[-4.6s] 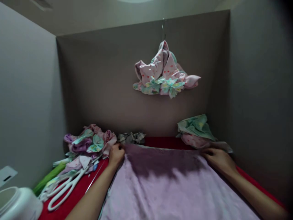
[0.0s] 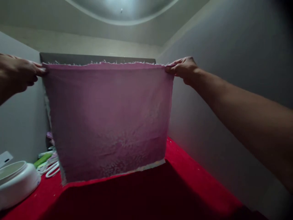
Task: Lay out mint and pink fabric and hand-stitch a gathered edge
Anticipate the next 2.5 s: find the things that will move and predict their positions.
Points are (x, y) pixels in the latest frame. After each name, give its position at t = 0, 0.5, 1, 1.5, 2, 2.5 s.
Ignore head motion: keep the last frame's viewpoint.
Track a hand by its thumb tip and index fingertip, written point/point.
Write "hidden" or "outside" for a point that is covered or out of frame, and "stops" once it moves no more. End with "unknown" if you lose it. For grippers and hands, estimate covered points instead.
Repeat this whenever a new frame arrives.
pink fabric sheet: (110, 119) (117, 114) (116, 134) (120, 137) (139, 130) (138, 131)
right hand: (162, 70)/(168, 67) (162, 68)/(168, 65) (162, 79)/(165, 77) (162, 80)/(165, 80) (166, 94)/(166, 90) (164, 97)/(164, 95)

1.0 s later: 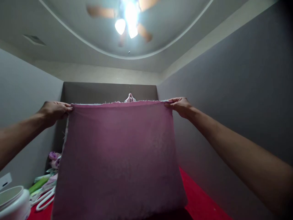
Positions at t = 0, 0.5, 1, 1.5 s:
pink fabric sheet: (120, 160) (124, 163) (143, 156) (142, 156)
left hand: (76, 110)/(73, 107) (76, 117)/(73, 115) (84, 119)/(81, 121) (87, 118)/(81, 122)
right hand: (164, 106)/(167, 104) (164, 106)/(167, 106) (169, 117)/(169, 114) (168, 120)/(167, 117)

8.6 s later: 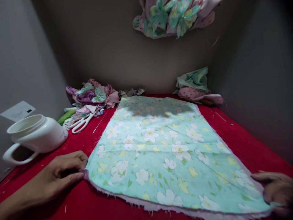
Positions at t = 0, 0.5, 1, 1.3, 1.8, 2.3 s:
pink fabric sheet: (156, 207) (186, 213) (160, 208) (164, 209) (167, 209) (168, 209)
mint floral fabric sheet: (163, 147) (161, 147) (159, 144) (159, 143) stops
left hand: (83, 170)/(83, 179) (78, 171)/(65, 187) (139, 207)/(136, 203) (137, 196)/(137, 199) (142, 202)/(141, 197) (141, 198)/(140, 198)

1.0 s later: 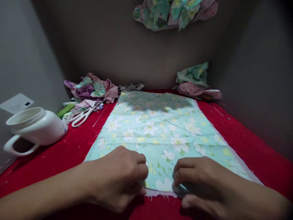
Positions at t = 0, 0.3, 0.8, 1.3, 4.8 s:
pink fabric sheet: (158, 194) (162, 195) (164, 195) (166, 194) (160, 104)
left hand: (139, 192)/(136, 188) (137, 183)/(137, 185) (142, 188)/(141, 184) (141, 185)/(140, 185) (118, 103)/(119, 105)
right hand: (181, 199)/(175, 194) (189, 197)/(184, 195) (190, 192)/(190, 195) (194, 188)/(195, 195) (214, 129)/(218, 133)

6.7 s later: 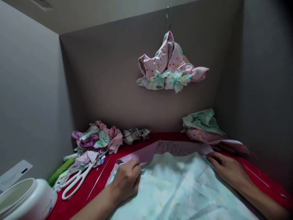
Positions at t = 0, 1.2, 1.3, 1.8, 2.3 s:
pink fabric sheet: (169, 148) (179, 151) stops
mint floral fabric sheet: (179, 189) (172, 193) (172, 193) (170, 195) (171, 197)
left hand: (138, 172)/(141, 174) (133, 159)/(134, 162) (133, 159)/(134, 163) (133, 157)/(133, 163) (133, 158)/(134, 154)
right hand: (209, 158)/(206, 158) (136, 160)/(132, 159) (136, 160)/(131, 159) (135, 161)/(129, 159) (136, 160)/(132, 161)

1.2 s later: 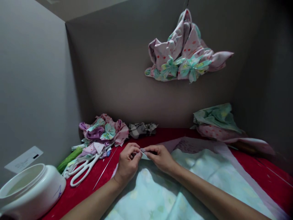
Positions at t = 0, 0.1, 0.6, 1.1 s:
left hand: (141, 152)/(141, 155) (141, 152)/(141, 156) (140, 150)/(140, 156) (140, 150)/(141, 147)

